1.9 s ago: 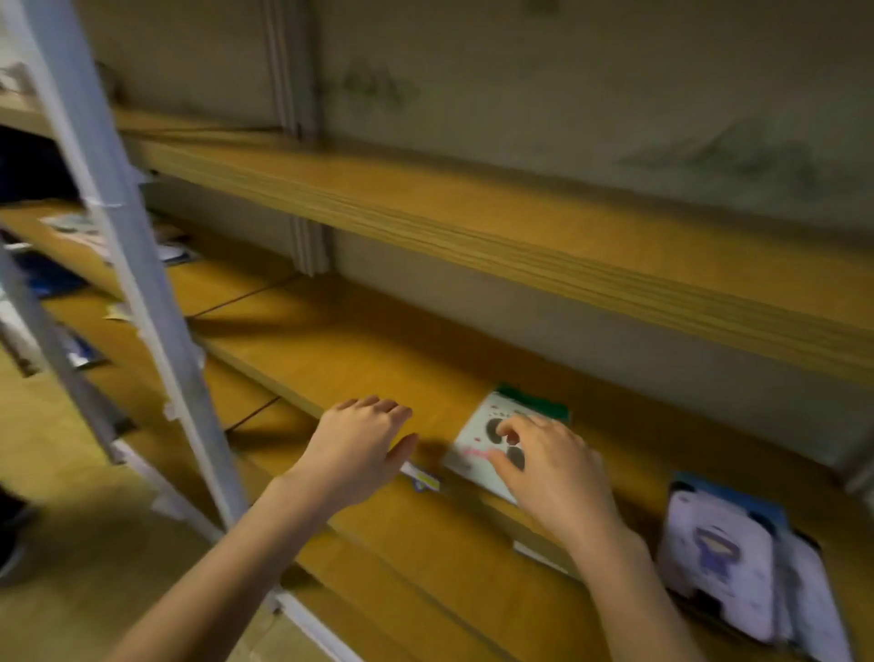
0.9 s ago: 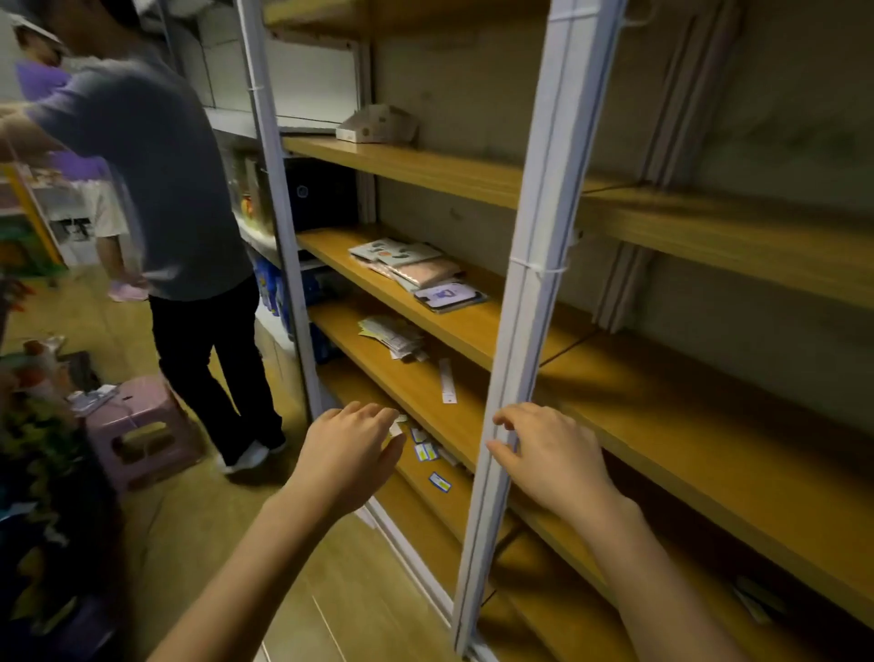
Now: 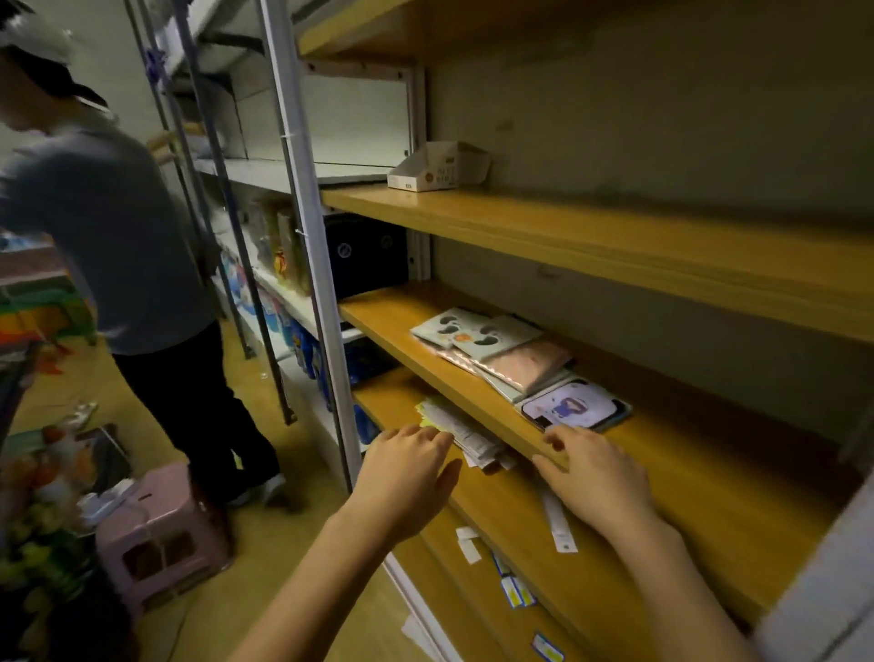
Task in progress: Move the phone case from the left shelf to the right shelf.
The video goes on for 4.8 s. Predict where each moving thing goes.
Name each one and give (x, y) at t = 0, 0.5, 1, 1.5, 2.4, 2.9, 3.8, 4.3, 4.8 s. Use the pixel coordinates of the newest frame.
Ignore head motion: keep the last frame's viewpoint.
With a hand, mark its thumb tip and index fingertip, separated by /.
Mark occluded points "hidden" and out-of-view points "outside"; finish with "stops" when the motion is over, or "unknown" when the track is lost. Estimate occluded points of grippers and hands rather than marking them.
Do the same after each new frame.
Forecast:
purple cartoon phone case: (574, 407) (574, 407) (571, 411) (589, 436) outside hidden hidden hidden hidden
left hand: (467, 451)/(460, 425) (508, 372)/(507, 365) (500, 348)/(515, 344) (529, 374)/(548, 373) outside unknown
right hand: (528, 446)/(538, 421) (555, 393)/(612, 397) (532, 401)/(606, 415) (604, 435)/(609, 445) outside unknown

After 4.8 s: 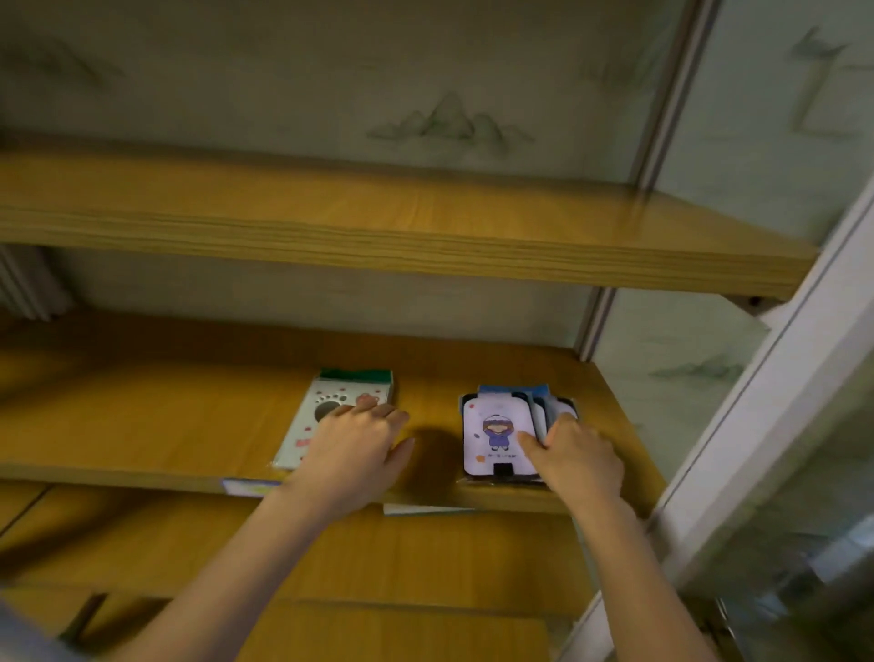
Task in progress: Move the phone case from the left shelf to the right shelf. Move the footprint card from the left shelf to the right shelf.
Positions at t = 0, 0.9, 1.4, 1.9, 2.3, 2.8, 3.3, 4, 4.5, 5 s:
left hand: (420, 429)/(408, 413) (25, 522)/(25, 508) outside outside outside outside outside outside outside outside
right hand: (520, 422)/(548, 426) (92, 466)/(102, 436) outside outside outside outside outside outside outside outside

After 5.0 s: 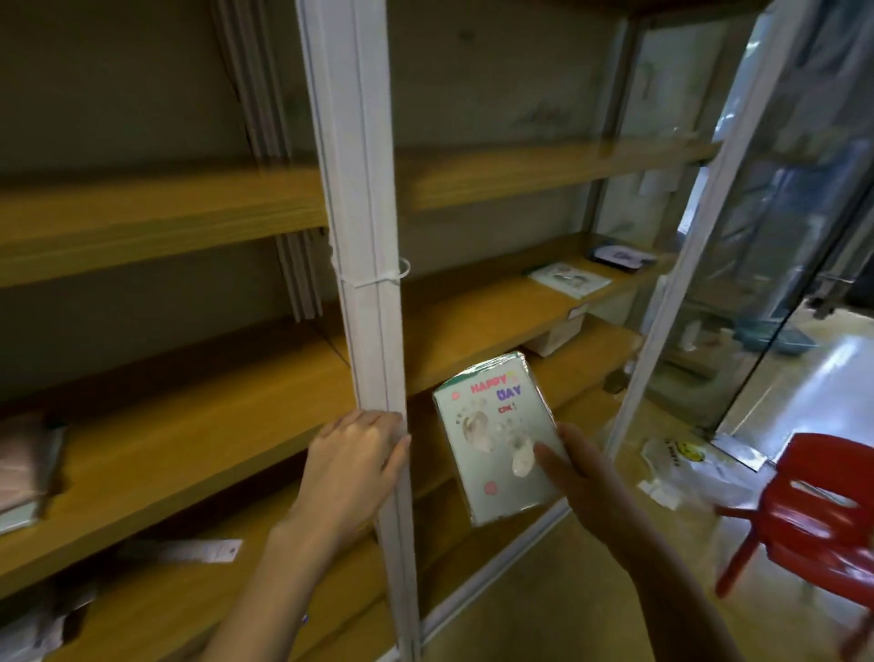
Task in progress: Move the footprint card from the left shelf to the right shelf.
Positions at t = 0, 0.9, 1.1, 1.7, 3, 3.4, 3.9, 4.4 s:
"Happy Day" footprint card: (500, 437) (665, 307) (651, 277) (584, 268) (570, 277) stops
left hand: (414, 429)/(411, 408) (614, 299)/(603, 290) (606, 267)/(594, 263) (577, 250)/(560, 247) (557, 328)/(525, 326) (510, 457)/(474, 467) (354, 589)/(289, 597) outside
right hand: (529, 441)/(526, 441) (695, 304)/(679, 307) (678, 269)/(661, 278) (603, 257)/(597, 259) (572, 300)/(545, 297) (521, 396)/(482, 389) (376, 503)/(326, 489) (20, 542)/(2, 519)

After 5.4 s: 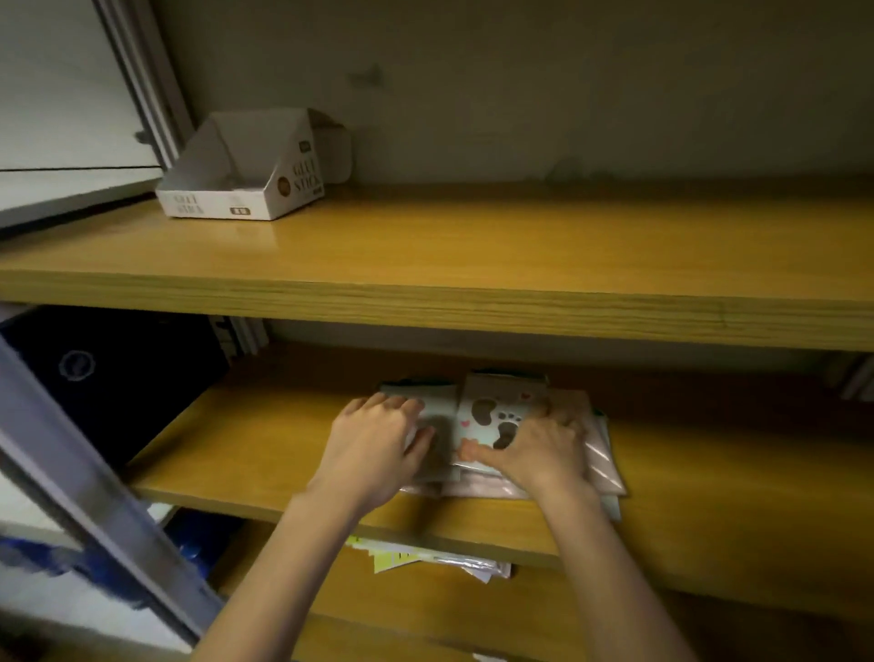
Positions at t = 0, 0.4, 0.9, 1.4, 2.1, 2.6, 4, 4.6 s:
footprint card with orange bear: (498, 416) (498, 424) (643, 479) outside hidden hidden outside outside
left hand: (438, 417)/(432, 392) (439, 406)/(439, 387) (567, 433)/(564, 410) outside unknown
right hand: (454, 441)/(532, 418) (509, 417)/(525, 425) (681, 478)/(687, 473) outside unknown

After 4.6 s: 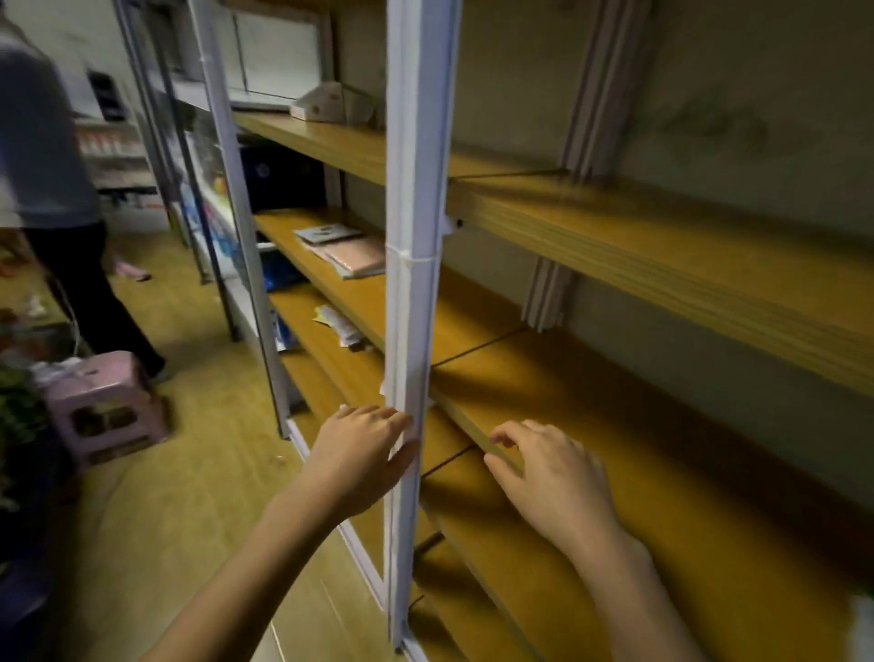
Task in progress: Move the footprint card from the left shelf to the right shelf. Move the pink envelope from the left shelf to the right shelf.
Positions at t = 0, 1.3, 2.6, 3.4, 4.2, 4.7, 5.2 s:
pink quilted envelope: (358, 254) (358, 254) (355, 252) (341, 250) (261, 352) (374, 462) (551, 499)
left hand: (422, 435)/(417, 421) (262, 243)/(268, 240) (305, 217)/(317, 222) (310, 215)/(320, 221) (286, 309)/(319, 311) (370, 372)/(411, 371) (529, 420)/(556, 412)
right hand: (482, 435)/(482, 408) (311, 246)/(322, 245) (340, 245)/(374, 266) (346, 248)/(352, 258) (250, 348)/(262, 389) (369, 474)/(386, 512) (575, 520)/(588, 538)

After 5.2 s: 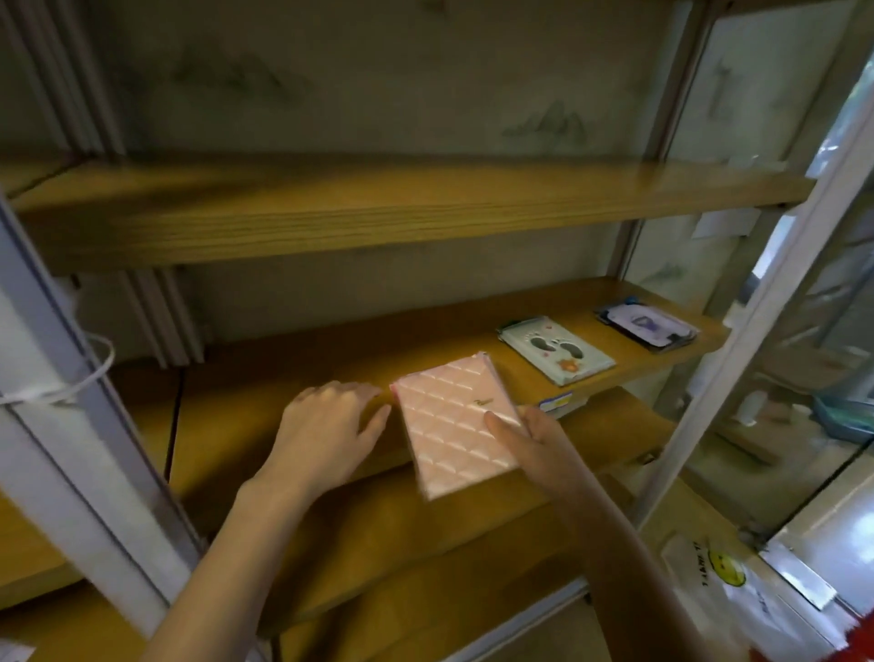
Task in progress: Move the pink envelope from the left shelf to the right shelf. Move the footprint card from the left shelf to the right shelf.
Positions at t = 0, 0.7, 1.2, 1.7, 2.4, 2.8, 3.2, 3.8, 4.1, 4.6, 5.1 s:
pink quilted envelope: (462, 422) (401, 383) (405, 390) (409, 384) stops
left hand: (396, 399)/(386, 378) (385, 368)/(364, 353) (385, 397)/(356, 387) (214, 605)/(161, 607) unknown
right hand: (485, 412)/(486, 416) (426, 359)/(441, 363) (424, 380)/(426, 362) (310, 489)/(285, 493) outside outside outside outside outside outside outside

